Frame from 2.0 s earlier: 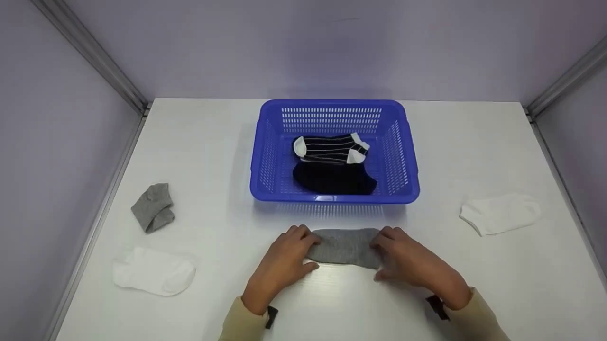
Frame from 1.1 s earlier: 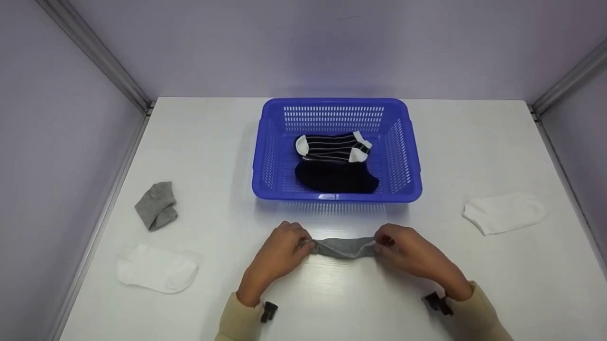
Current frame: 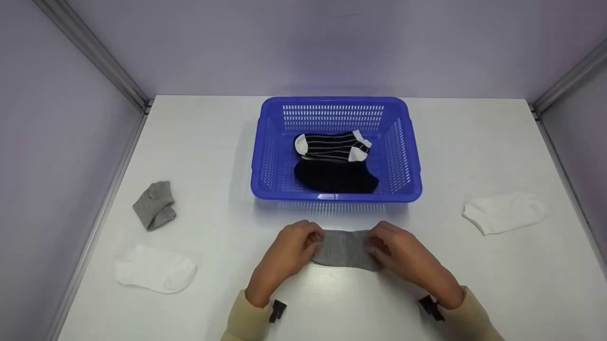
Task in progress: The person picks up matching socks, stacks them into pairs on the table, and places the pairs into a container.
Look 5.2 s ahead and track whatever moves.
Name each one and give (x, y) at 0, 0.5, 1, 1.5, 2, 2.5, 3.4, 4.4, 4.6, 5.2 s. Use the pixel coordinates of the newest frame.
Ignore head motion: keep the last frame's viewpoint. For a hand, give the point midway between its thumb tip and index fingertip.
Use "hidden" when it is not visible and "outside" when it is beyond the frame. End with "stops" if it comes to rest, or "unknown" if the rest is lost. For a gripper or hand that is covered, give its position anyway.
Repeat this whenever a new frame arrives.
gray ankle sock: (344, 248) (341, 245) (338, 249) (330, 252) (361, 252) stops
gray ankle sock: (155, 206) (155, 206) (155, 206) (155, 206) (155, 206) (162, 199) (183, 216) (219, 227) (239, 239) (303, 253)
left hand: (320, 238) (318, 246) (317, 244) (291, 228) (226, 213) (173, 190) (179, 200) (213, 199) (239, 210) (294, 237)
right hand: (371, 243) (369, 248) (368, 248) (330, 240) (266, 242) (212, 225) (199, 215) (225, 214) (243, 225) (313, 239)

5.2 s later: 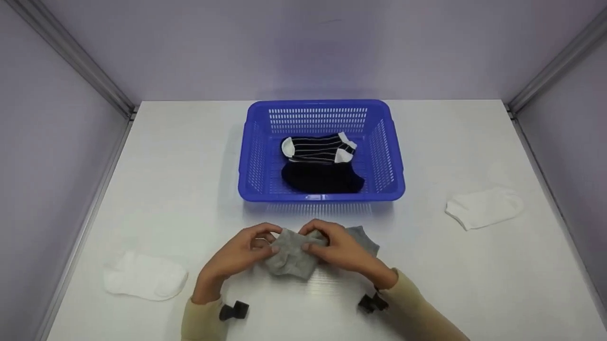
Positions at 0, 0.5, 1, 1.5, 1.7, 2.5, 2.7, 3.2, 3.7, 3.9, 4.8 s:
gray ankle sock: (358, 239) (358, 239) (358, 239) (358, 239) (358, 239) (358, 239) (358, 239) (334, 241) (312, 244) (314, 241) (313, 233)
gray ankle sock: (291, 254) (317, 247) (314, 246) (326, 246) (332, 242) (330, 240) (326, 248) (325, 252) (322, 244) (326, 240) (330, 235)
left hand: (283, 239) (305, 238) (314, 238) (318, 227) (323, 223) (298, 234) (298, 241) (298, 250) (290, 240) (288, 241) (301, 228)
right hand: (301, 239) (330, 230) (321, 241) (329, 235) (337, 228) (361, 221) (355, 231) (353, 235) (356, 245) (359, 240) (358, 226)

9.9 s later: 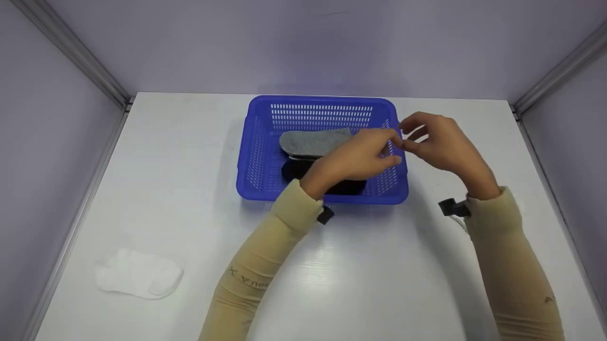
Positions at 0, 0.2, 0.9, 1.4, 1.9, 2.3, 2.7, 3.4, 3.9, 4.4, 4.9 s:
white ankle sock: (462, 218) (462, 218) (462, 218) (462, 220) (436, 237) (420, 243) (380, 246) (339, 258) (333, 253) (334, 250) (338, 249)
left hand: (400, 153) (422, 172) (474, 232) (434, 230) (398, 229) (384, 232) (349, 228) (303, 240) (303, 256) (297, 244) (303, 246)
right hand: (398, 137) (426, 145) (481, 174) (465, 205) (452, 219) (433, 233) (398, 236) (367, 245) (359, 261) (363, 249) (360, 245)

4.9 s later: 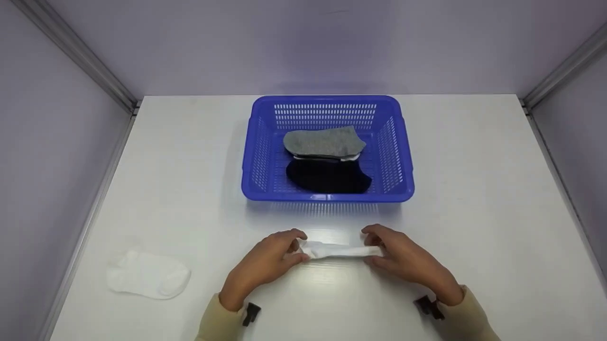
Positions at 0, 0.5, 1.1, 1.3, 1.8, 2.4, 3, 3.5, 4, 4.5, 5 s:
white ankle sock: (339, 250) (339, 239) (329, 246) (328, 246) (318, 249) (328, 246) (329, 242) (337, 242) (339, 236) (332, 245) (332, 246)
left hand: (308, 245) (311, 237) (297, 233) (293, 233) (305, 242) (320, 235) (326, 231) (324, 243) (308, 238) (301, 230) (311, 238)
right hand: (365, 244) (369, 232) (367, 231) (364, 228) (322, 252) (330, 239) (333, 229) (339, 226) (364, 220) (368, 234) (359, 239)

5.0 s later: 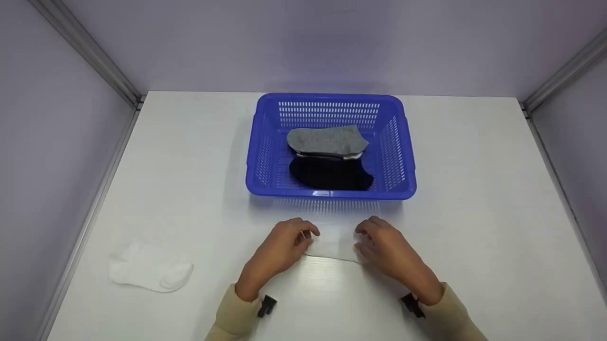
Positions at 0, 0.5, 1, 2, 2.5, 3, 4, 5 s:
white ankle sock: (150, 267) (150, 267) (150, 267) (150, 267) (150, 267) (165, 268) (268, 224) (325, 240)
left hand: (313, 234) (312, 237) (309, 234) (198, 224) (138, 234) (136, 251) (236, 222) (292, 234)
right hand: (360, 236) (357, 240) (351, 237) (259, 254) (213, 266) (199, 270) (298, 222) (362, 229)

